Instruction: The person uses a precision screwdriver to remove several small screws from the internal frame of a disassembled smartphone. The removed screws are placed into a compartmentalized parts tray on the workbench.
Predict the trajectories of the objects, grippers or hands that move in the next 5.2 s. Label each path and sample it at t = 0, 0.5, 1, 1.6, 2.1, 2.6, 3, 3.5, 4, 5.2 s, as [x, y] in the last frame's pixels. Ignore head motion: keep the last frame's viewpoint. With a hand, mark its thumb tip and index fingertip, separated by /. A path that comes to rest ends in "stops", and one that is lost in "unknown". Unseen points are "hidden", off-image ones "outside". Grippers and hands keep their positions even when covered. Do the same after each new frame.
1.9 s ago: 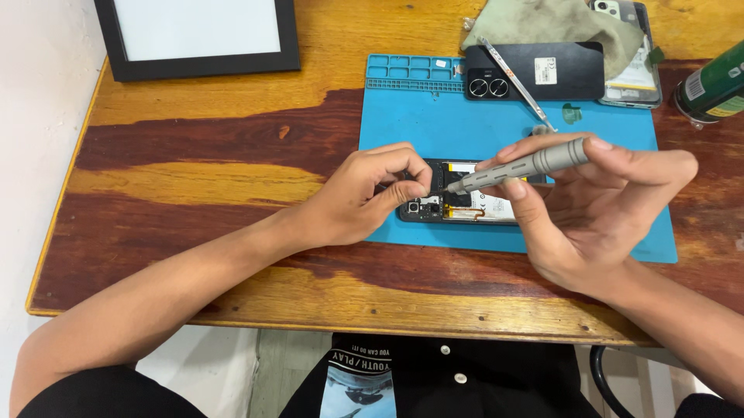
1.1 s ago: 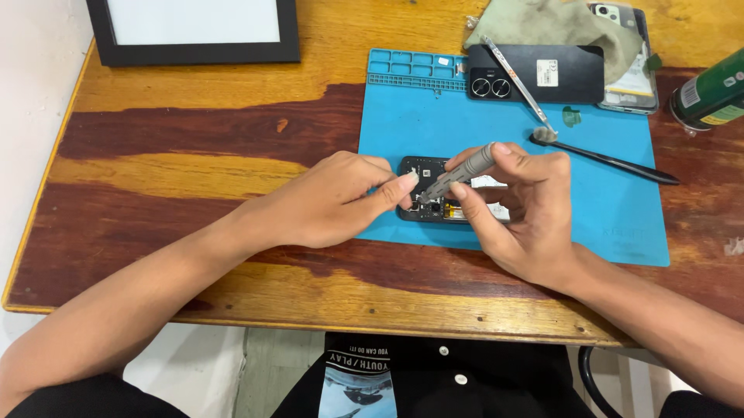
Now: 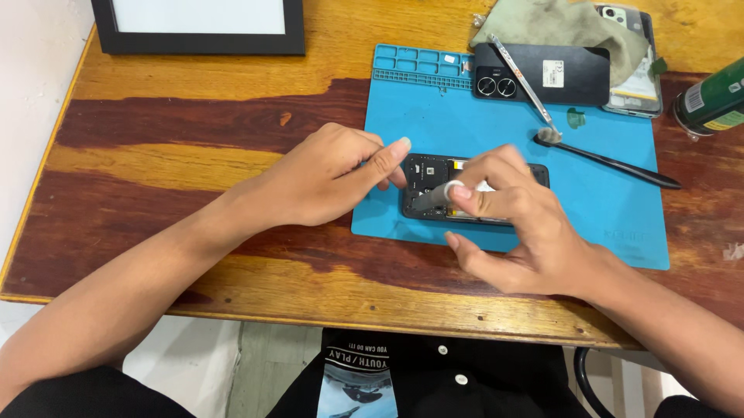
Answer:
grey precision screwdriver: [437, 197] [432, 211] [425, 248] [442, 209] [544, 122] [563, 93] [563, 97] [571, 117] [576, 120] [567, 107]
left hand: [404, 149]/[396, 184] [408, 145]/[397, 183] [408, 147]/[395, 179] [440, 92]/[442, 91] [416, 104]/[413, 101] [456, 127]/[464, 118] [467, 125]/[455, 116] [460, 131]/[457, 141] [465, 139]/[459, 149] [469, 135]/[464, 140]
right hand: [448, 236]/[449, 186] [444, 258]/[453, 215] [435, 273]/[420, 233] [441, 222]/[459, 199] [540, 131]/[618, 101] [559, 110]/[638, 84] [563, 103]/[644, 80] [569, 123]/[667, 96] [567, 128]/[672, 110] [557, 124]/[649, 92]

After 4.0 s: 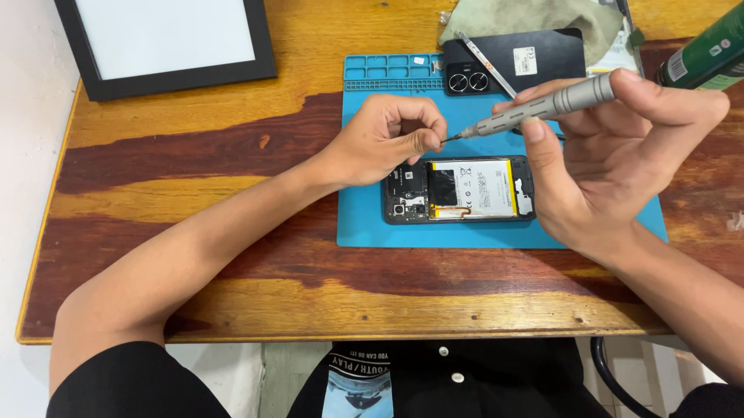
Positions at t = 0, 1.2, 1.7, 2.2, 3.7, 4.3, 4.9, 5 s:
grey precision screwdriver: [532, 110] [520, 99] [446, 126] [410, 151] [404, 155] [401, 172] [454, 104] [480, 81]
opened smartphone with exposed battery: [458, 190] [458, 190] [458, 190] [458, 190] [458, 190] [458, 188] [442, 192] [433, 193]
left hand: [439, 139]/[438, 149] [444, 135]/[443, 140] [387, 163]/[405, 178] [379, 182]/[393, 196] [369, 159]/[383, 153] [404, 237]/[396, 158] [384, 236]/[380, 165] [377, 238]/[374, 163]
right hand: [529, 118]/[614, 90] [518, 115]/[588, 77] [449, 138]/[479, 92] [418, 163]/[431, 125] [458, 166]/[424, 134] [420, 191]/[399, 160] [460, 103]/[480, 64] [488, 72]/[514, 28]

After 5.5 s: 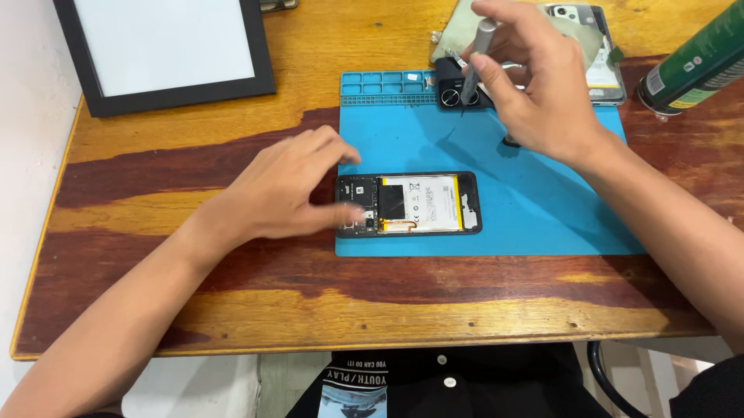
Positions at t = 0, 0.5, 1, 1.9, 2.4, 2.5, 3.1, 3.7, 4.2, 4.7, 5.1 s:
grey precision screwdriver: [474, 66] [460, 84] [475, 86] [529, 89] [521, 92] stops
left hand: [367, 219]/[355, 161] [405, 107]/[392, 107] [404, 110]/[393, 111] [452, 128]/[453, 146] [451, 135]/[453, 151] [453, 136]/[455, 151] [453, 138]/[456, 150] [452, 127]/[454, 144] stops
right hand: [477, 59]/[484, 14] [458, 80]/[454, 32] [474, 85]/[471, 34] [549, 87]/[604, 51] [540, 90]/[591, 53] [540, 90]/[587, 53] [538, 91]/[585, 53] [532, 96]/[578, 64] stops

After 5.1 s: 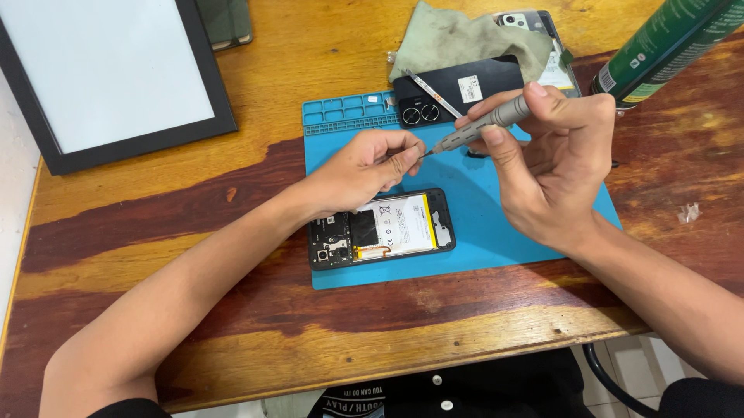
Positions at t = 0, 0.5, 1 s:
grey precision screwdriver: [479, 128] [475, 124] [458, 144]
left hand: [421, 154]/[423, 171] [420, 148]/[429, 167] [429, 166]/[425, 190]
right hand: [491, 125]/[532, 101] [486, 119]/[518, 88] [461, 142]/[476, 105]

